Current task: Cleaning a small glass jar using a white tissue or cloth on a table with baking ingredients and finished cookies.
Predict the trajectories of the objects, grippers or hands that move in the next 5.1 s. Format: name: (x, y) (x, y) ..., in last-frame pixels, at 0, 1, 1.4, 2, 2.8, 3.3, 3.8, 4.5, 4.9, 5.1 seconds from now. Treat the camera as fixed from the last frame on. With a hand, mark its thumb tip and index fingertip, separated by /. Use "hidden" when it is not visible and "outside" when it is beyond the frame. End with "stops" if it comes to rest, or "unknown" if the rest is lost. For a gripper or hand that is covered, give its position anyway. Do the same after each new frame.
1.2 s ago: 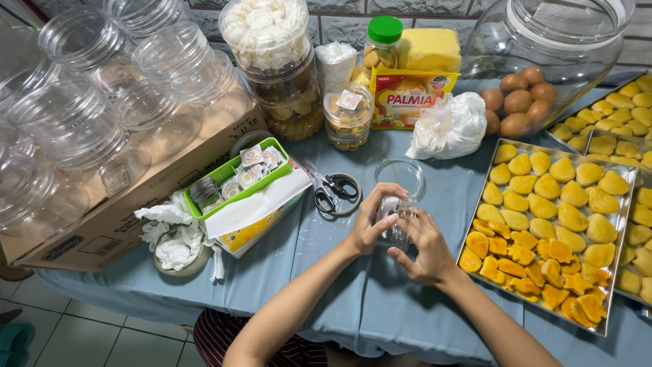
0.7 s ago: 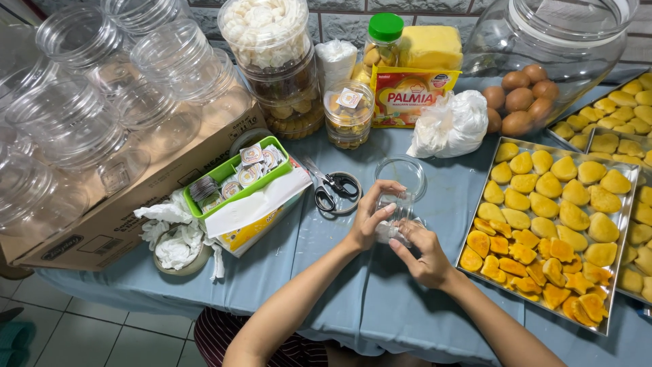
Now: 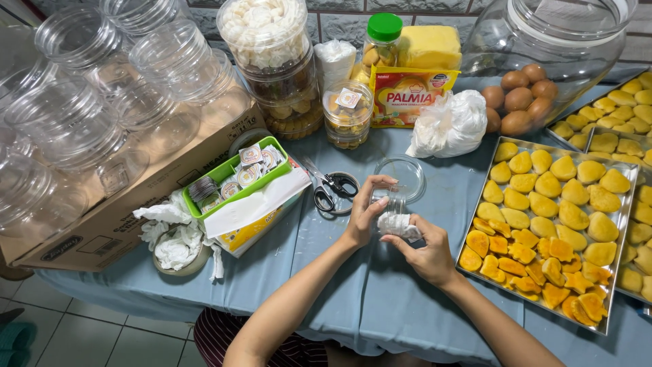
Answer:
crumpled white tissue: (398, 226) (405, 219) (405, 221) (397, 218) (385, 229) (404, 214) (406, 215) (402, 226) (397, 238) (406, 225)
left hand: (385, 197)/(393, 182) (389, 200)/(396, 184) (389, 199)/(396, 184) (383, 198)/(399, 187) (384, 200)/(400, 191) (390, 205)/(406, 195) (389, 203)/(404, 192) (393, 206)/(406, 195) stops
right hand: (384, 234)/(403, 235) (387, 231)/(398, 213) (388, 233)/(397, 217) (384, 236)/(386, 216) (381, 234)/(380, 233) (397, 225)/(394, 215) (400, 222)/(397, 213) (403, 221)/(393, 226) (400, 217)/(382, 242) (402, 223)/(395, 231)

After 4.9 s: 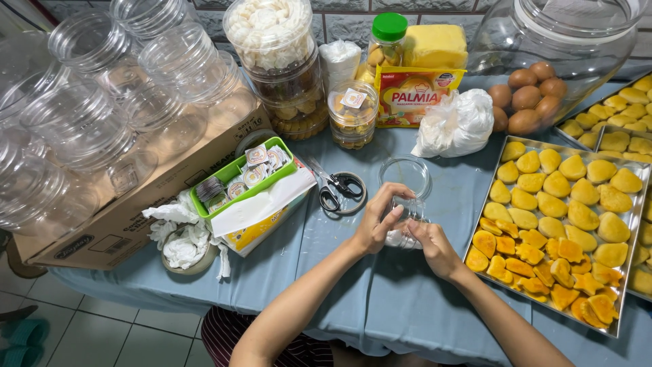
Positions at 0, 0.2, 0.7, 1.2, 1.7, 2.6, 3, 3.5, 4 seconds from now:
crumpled white tissue: (402, 238) (411, 224) (396, 236) (405, 232) (404, 226) (402, 215) (408, 213) (413, 219) (407, 236)
right hand: (406, 217)/(388, 242) (407, 222)/(400, 231) (392, 232)/(381, 235) (391, 238)/(396, 237) (388, 243)/(395, 207) (411, 222)/(390, 211) (430, 229)/(406, 209) (441, 215)/(409, 219) (419, 219)/(412, 250)

